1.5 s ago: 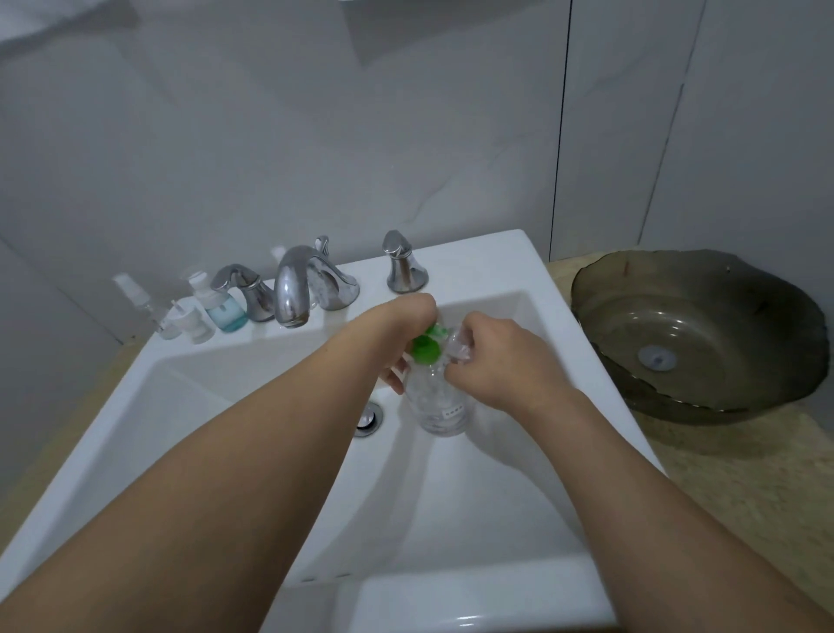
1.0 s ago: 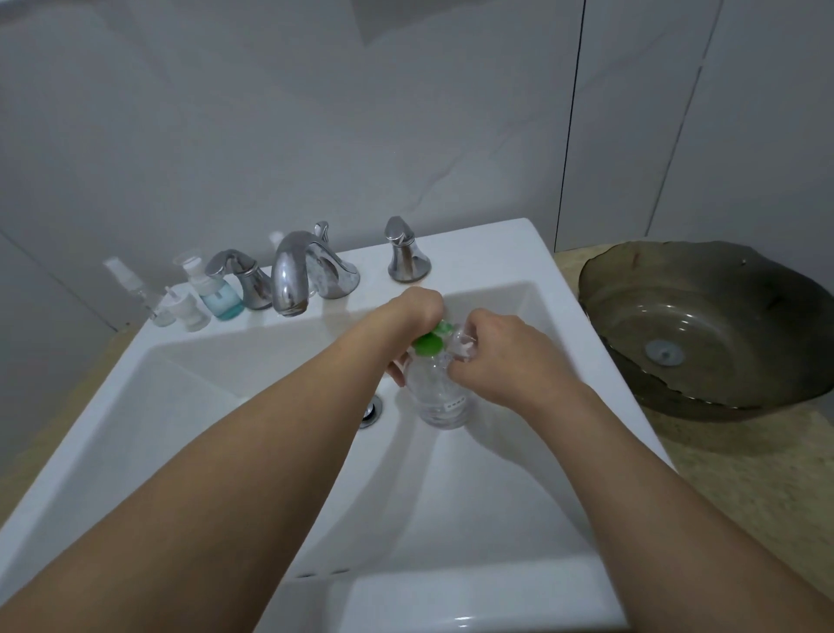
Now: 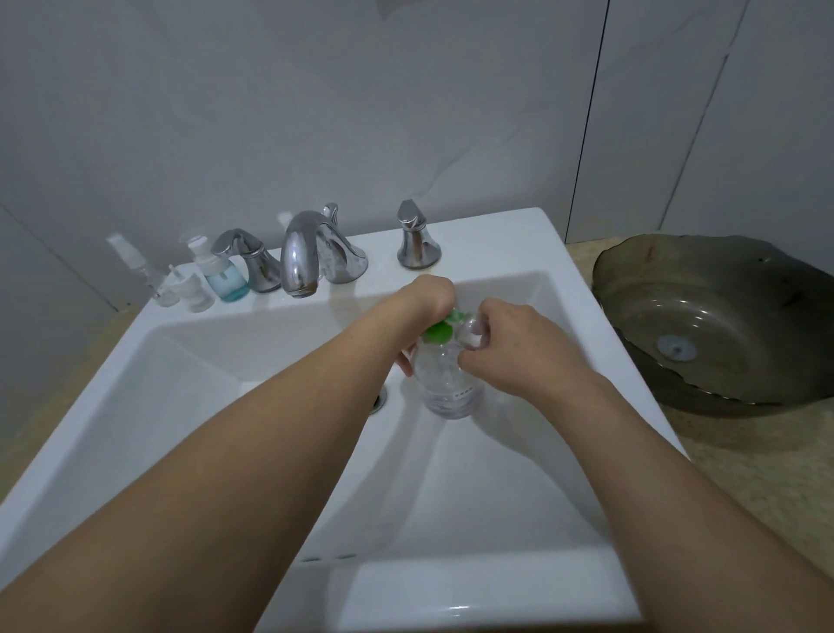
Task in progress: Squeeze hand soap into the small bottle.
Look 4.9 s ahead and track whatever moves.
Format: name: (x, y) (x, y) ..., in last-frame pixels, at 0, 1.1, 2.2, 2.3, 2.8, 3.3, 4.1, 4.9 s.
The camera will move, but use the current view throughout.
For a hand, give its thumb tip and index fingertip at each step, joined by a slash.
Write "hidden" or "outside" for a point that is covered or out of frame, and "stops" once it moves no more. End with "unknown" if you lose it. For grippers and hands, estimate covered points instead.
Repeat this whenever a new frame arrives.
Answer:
left hand: (435, 316)/(444, 338) (446, 303)/(447, 328) (457, 292)/(447, 324) (450, 302)/(449, 329) (442, 313)/(448, 335) (438, 309)/(446, 330) (443, 310)/(451, 333) (458, 305)/(449, 334)
right hand: (465, 348)/(481, 332) (464, 336)/(482, 319) (462, 336)/(480, 315) (463, 336)/(481, 315) (460, 345)/(477, 324) (464, 339)/(482, 319) stops

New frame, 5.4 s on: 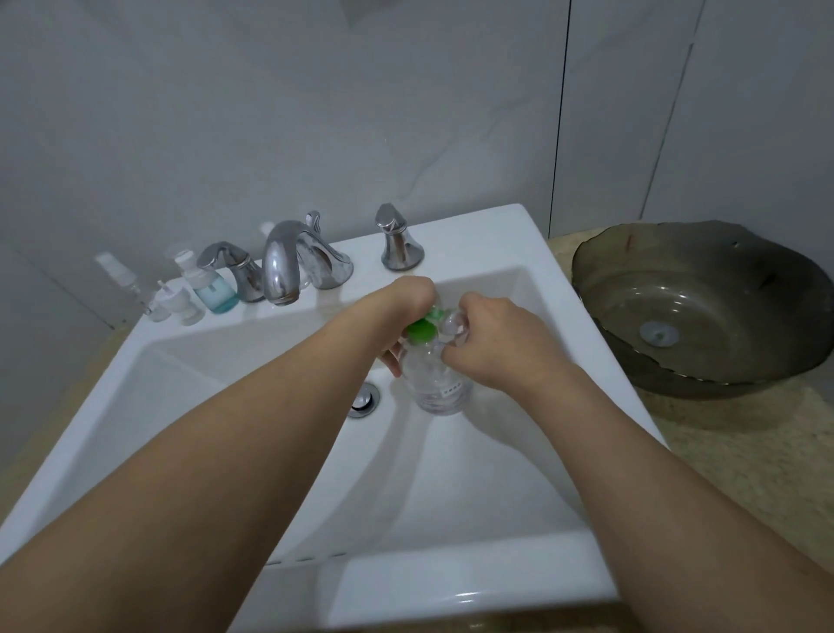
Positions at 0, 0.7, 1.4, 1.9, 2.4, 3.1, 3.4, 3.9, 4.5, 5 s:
left hand: (427, 313)/(431, 335) (423, 316)/(430, 334) (424, 313)/(434, 337) (433, 306)/(434, 332) (419, 315)/(432, 335) (446, 299)/(435, 329) (418, 317)/(429, 336) (441, 298)/(433, 328) (418, 318)/(427, 336) (438, 301)/(433, 330)

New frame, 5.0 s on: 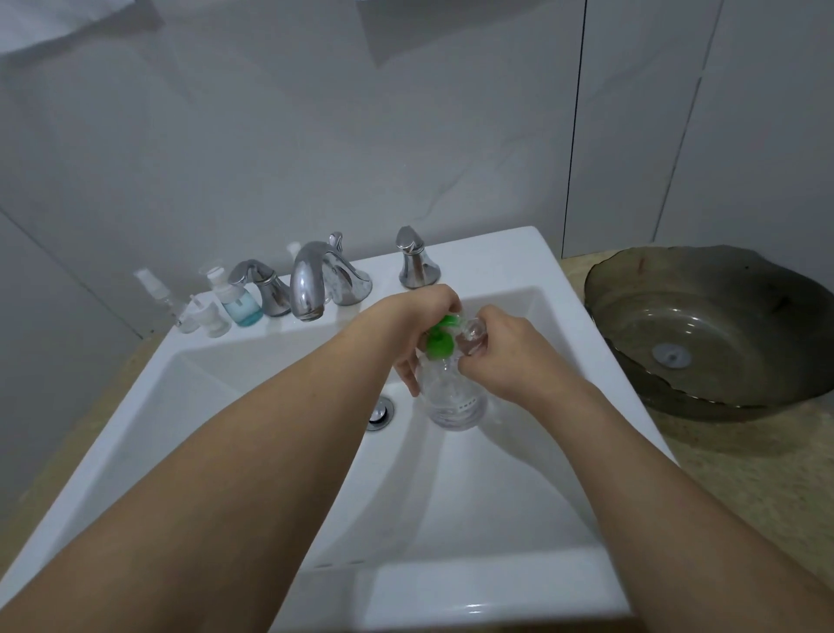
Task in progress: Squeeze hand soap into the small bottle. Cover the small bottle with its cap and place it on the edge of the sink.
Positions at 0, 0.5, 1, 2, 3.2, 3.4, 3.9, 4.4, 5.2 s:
tall clear travel bottle: (472, 335) (472, 348) (476, 346) (477, 348) (477, 349) (481, 348) (489, 350) (332, 395) (264, 368)
left hand: (453, 318)/(448, 347) (434, 332)/(445, 349) (449, 332)/(449, 354) (445, 336)/(453, 357) (444, 335)/(454, 358) (457, 313)/(450, 345) (404, 324)/(413, 357) (263, 377)/(279, 395) (202, 330)/(187, 315)
right hand: (461, 353)/(476, 338) (469, 367)/(476, 355) (453, 367)/(470, 350) (452, 377)/(465, 349) (453, 371)/(469, 346) (454, 371)/(470, 345) (458, 367)/(483, 356) (288, 410)/(321, 390) (231, 383)/(255, 370)

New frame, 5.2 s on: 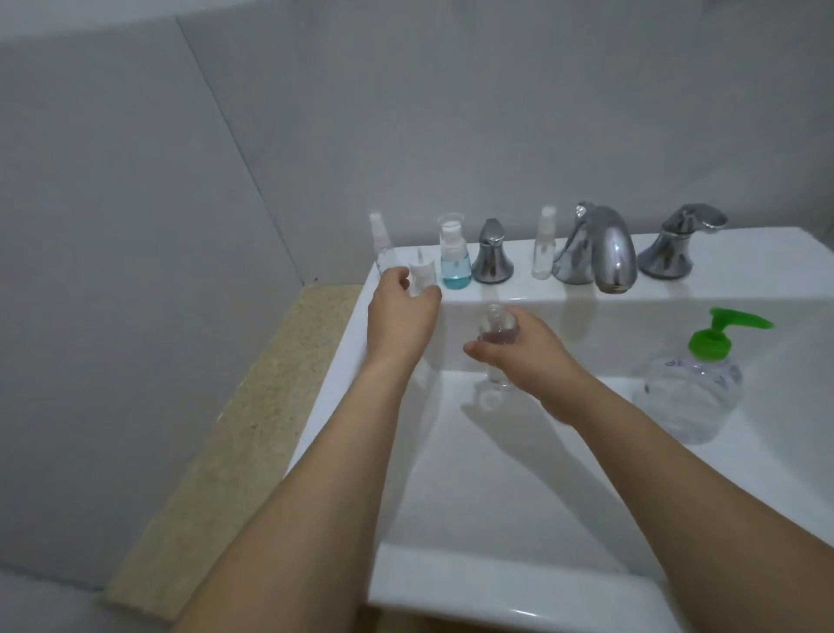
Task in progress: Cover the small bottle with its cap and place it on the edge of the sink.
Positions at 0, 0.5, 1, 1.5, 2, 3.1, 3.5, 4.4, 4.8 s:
white pump cap with clear cover: (422, 274) (424, 272) (430, 248) (425, 246) (450, 261) (473, 315) (474, 319) (475, 329) (473, 333)
left hand: (431, 285)/(405, 268) (441, 279)/(405, 252) (435, 249)/(412, 245) (430, 239)/(415, 244) (452, 239)/(436, 266) (477, 297)/(461, 310) (484, 294)/(466, 314) (480, 312)/(472, 321) (482, 307)/(471, 323)
right hand: (465, 345)/(482, 336) (467, 349)/(481, 333) (473, 353)/(486, 338) (476, 355)/(489, 343) (479, 357)/(491, 345) (477, 356)/(488, 346) (477, 359)/(486, 345) (482, 362)/(494, 345) (481, 364)/(495, 348)

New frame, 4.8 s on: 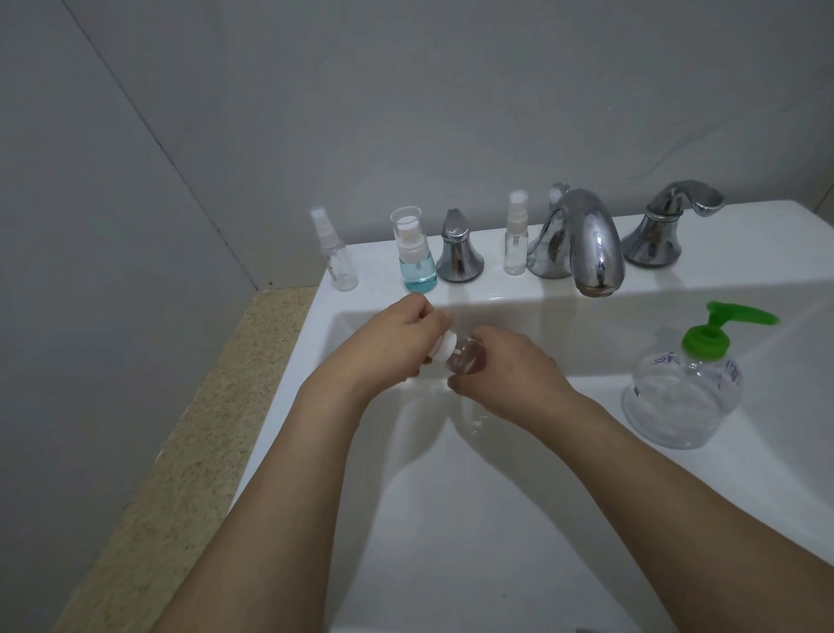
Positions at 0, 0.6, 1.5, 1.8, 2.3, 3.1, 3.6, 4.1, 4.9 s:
tall clear travel bottle: (468, 355) (468, 352) (468, 353) (467, 352) (469, 354) (470, 360) (465, 365) (445, 321) (374, 253)
white pump cap with clear cover: (439, 343) (436, 335) (430, 332) (431, 333) (431, 335) (434, 341) (432, 344) (412, 273) (357, 199)
left hand: (448, 313)/(436, 332) (456, 316)/(440, 325) (461, 331)/(441, 327) (459, 333)/(440, 328) (463, 349)/(440, 338) (459, 358)/(447, 343) (457, 359)/(443, 345) (449, 324)/(442, 298) (390, 269)/(355, 257)
right hand: (451, 377)/(466, 356) (451, 373)/(463, 353) (451, 373)/(462, 354) (452, 370)/(467, 352) (455, 373)/(468, 361) (458, 384)/(470, 372) (435, 399)/(462, 391) (422, 354)/(439, 309) (426, 350)/(452, 270)

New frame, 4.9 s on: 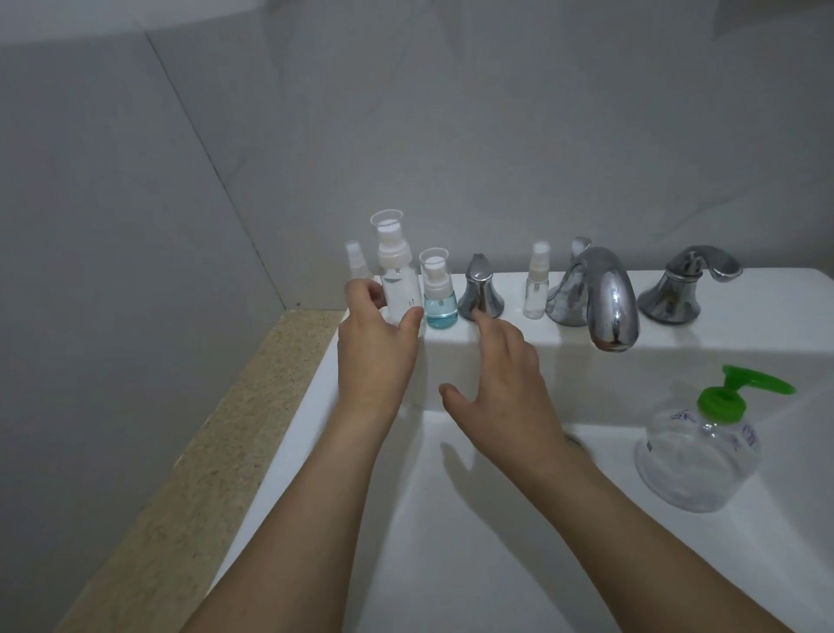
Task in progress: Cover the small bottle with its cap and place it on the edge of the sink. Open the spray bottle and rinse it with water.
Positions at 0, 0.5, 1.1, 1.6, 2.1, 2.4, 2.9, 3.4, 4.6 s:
small clear spray bottle: (361, 275) (361, 275) (361, 275) (362, 294) (427, 377) (441, 388) (455, 388) (460, 392) (452, 387)
slim white spray nozzle: (356, 256) (356, 256) (356, 256) (353, 264) (389, 333) (404, 364) (425, 368) (421, 374) (358, 314)
left hand: (415, 304)/(383, 290) (404, 318)/(398, 325) (368, 295)/(334, 277) (369, 295)/(328, 256) (406, 340)/(400, 348) (412, 365)/(413, 363) (427, 333)/(417, 382) (427, 367)/(437, 345) (371, 308)/(354, 305)
right hand: (442, 384)/(473, 310) (443, 386)/(469, 309) (442, 387)/(467, 314) (444, 384)/(471, 315) (448, 381)/(464, 335) (448, 397)/(445, 373) (451, 396)/(458, 390) (456, 396)/(459, 382) (459, 390)/(462, 377)

